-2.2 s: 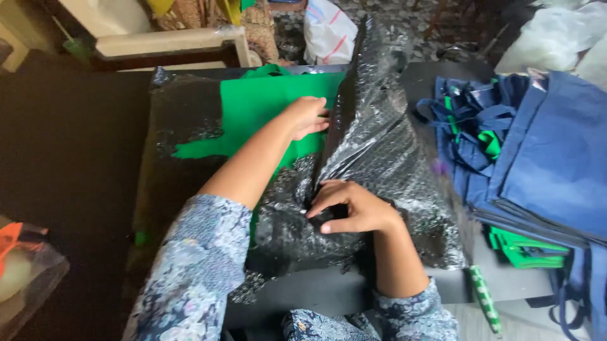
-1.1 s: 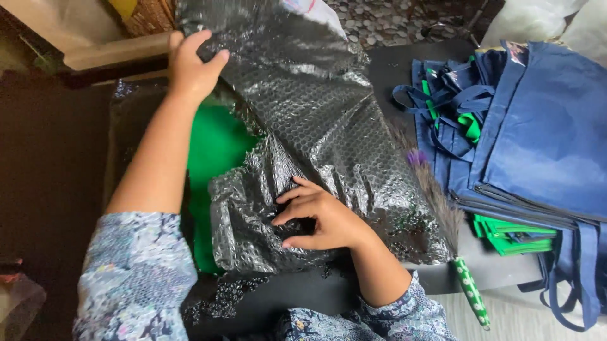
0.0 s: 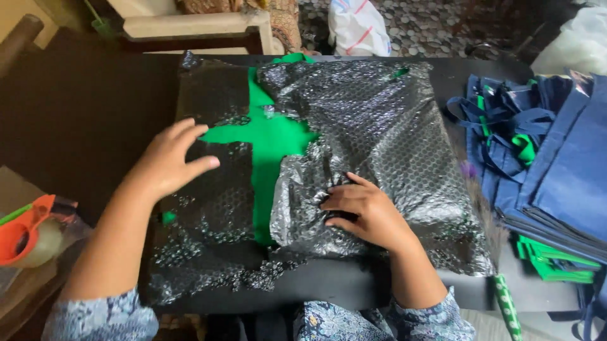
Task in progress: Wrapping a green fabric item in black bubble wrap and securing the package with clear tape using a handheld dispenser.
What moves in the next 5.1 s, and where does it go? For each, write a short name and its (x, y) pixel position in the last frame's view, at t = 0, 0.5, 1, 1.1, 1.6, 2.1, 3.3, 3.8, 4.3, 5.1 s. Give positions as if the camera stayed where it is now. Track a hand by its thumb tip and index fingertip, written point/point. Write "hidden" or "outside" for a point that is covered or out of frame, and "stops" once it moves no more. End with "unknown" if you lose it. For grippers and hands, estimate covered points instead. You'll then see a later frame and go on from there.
black bubble wrap sheet: (327, 166) (316, 172) stops
orange tape dispenser with tape roll: (28, 235) (28, 235) (31, 233) (28, 232) (85, 256) (328, 276) (329, 278) (338, 274) (341, 275) (342, 329)
left hand: (213, 160)/(204, 128) (98, 184)/(91, 165) (34, 247)/outside (40, 250)/outside (90, 302)/(72, 260) (315, 308)/(312, 244) (321, 318)/(318, 247) (333, 317)/(331, 284) (339, 324)/(327, 301) outside
right hand: (324, 224)/(321, 208) (311, 267)/(303, 251) (340, 245)/(340, 237) (338, 248)/(337, 239) (337, 261)/(337, 253) (375, 300)/(357, 251) (348, 270)/(359, 267) (367, 265)/(376, 269) (377, 277)/(388, 282) outside

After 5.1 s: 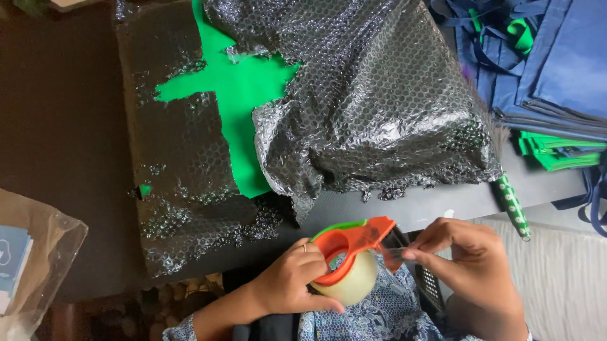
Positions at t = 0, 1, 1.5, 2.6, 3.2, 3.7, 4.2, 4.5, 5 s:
black bubble wrap sheet: (299, 109) (299, 109) (299, 109) (281, 116) (285, 115) (292, 119) (289, 119) (283, 119) (282, 118)
orange tape dispenser with tape roll: (349, 258) (311, 270) (35, 228) (39, 232) stops
clear tape strip: (396, 255) (358, 248) (391, 226) (275, 2) outside outside outside (161, 20) (167, 20)
left hand: (341, 315)/(309, 282) (291, 322)/(267, 300) (80, 235)/(56, 263) (244, 145)/(219, 156) (187, 103)/(174, 61) (194, 91)/(192, 89) (192, 90)/(192, 89) (190, 93)/(190, 88) (141, 107)/(142, 100)
right hand: (406, 257)/(420, 262) (357, 230)/(377, 231) (407, 237)/(406, 239) (294, 43)/outside (263, 97)/outside (209, 64)/outside (179, 45)/outside (198, 87)/(165, 6) (201, 86)/(169, 4)

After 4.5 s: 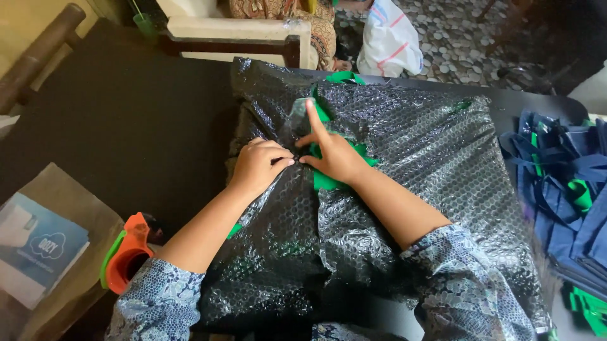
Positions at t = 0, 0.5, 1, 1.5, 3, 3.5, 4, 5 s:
clear tape strip: (301, 109) (304, 110) (305, 110) (301, 124) (286, 149) (293, 151) (294, 153) (311, 154)
left hand: (290, 161)/(291, 157) (248, 162)/(249, 156) (276, 157)/(280, 148) (281, 158)/(280, 153) (281, 161)/(271, 136) (281, 160)/(275, 160) (284, 173)/(277, 159) (289, 194)/(278, 158)
right hand: (304, 163)/(311, 103) (306, 162)/(313, 101) (306, 161)/(313, 102) (302, 137)/(298, 134) (308, 149)/(317, 142) (304, 156)/(318, 140) (307, 152)/(312, 151) (308, 173)/(314, 151)

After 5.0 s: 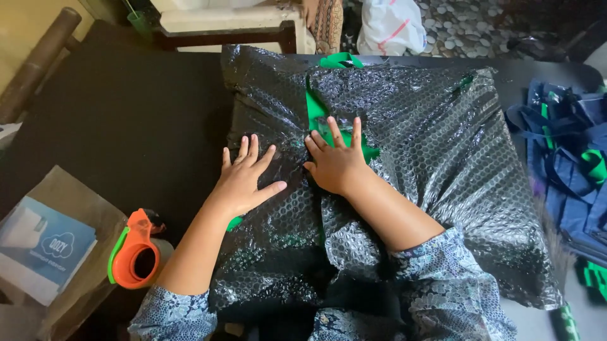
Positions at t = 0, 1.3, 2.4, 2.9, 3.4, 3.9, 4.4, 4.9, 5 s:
black bubble wrap sheet: (351, 194) (374, 199) stops
orange tape dispenser with tape roll: (138, 251) (135, 280) (431, 315) (437, 322) (421, 305) outside outside outside outside
clear tape strip: hidden hidden hidden hidden hidden outside (495, 332) (463, 312) (455, 314)
left hand: (285, 184)/(273, 149) (165, 300)/(113, 268) outside/(408, 274) outside/(413, 279) outside/(405, 325) outside outside outside outside
right hand: (303, 162)/(309, 139) outside/(419, 335) (452, 306)/(464, 280) (458, 308)/(466, 305) (466, 322)/(469, 331) outside (551, 331)/outside (477, 292)/(502, 307) (461, 292)/(481, 305)

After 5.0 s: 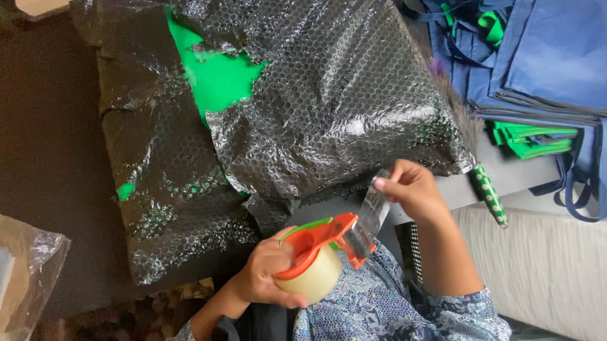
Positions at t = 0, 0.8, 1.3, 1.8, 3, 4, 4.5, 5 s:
black bubble wrap sheet: (266, 118) (266, 118) (266, 118) (265, 103) (271, 98) (259, 103) (256, 98) (254, 101)
orange tape dispenser with tape roll: (316, 258) (41, 242) (63, 226) (49, 232) stops
clear tape strip: (376, 204) (355, 218) (324, 118) (263, 66) (258, 58) (245, 32) outside outside
left hand: (305, 305)/(278, 282) (106, 259)/(67, 266) (96, 214)/(47, 206) (212, 172)/(196, 131) (178, 0)/outside (221, 84)/(216, 81) (216, 71)/(205, 76) (193, 68)/(197, 62)
right hand: (377, 182)/(395, 187) (360, 228)/(362, 221) (338, 142)/(332, 94) (279, 124)/(280, 50) (266, 124)/(271, 42) (259, 106)/(259, 17) (240, 65)/outside (241, 67)/outside

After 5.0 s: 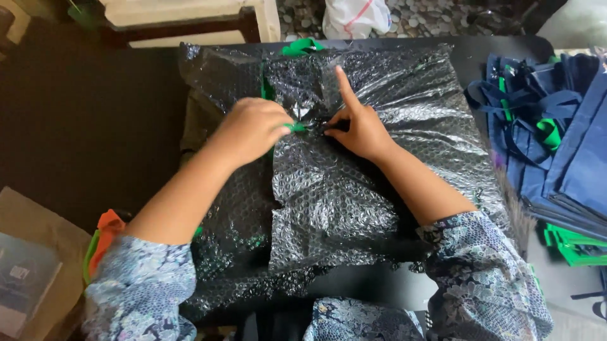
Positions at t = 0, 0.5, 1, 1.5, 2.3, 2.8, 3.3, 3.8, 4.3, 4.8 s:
black bubble wrap sheet: (332, 166) (327, 155) (325, 154) (331, 153) (328, 162) (322, 160) (321, 162) (322, 164) (327, 162) (328, 168)
clear tape strip: (329, 79) (361, 67) (336, 28) (362, 54) (330, 81) (326, 78) (325, 78) (322, 79) (365, 37) (293, 96)
left hand: (288, 129)/(291, 124) (274, 152)/(271, 123) (239, 115)/(230, 117) (275, 150)/(290, 134) (265, 76)/(245, 48) (274, 135)/(269, 117) (280, 131)/(282, 130) (276, 136)/(272, 141) (283, 178)/(276, 138) (280, 181)/(273, 144)
right hand: (329, 135)/(339, 68) (329, 114)/(376, 53) (290, 109)/(354, 27) (319, 112)/(384, 46) (309, 134)/(343, 69) (305, 133)/(335, 61) (305, 131)/(338, 58) (307, 133)/(331, 63) (343, 100)/(379, 30) (329, 124)/(300, 88)

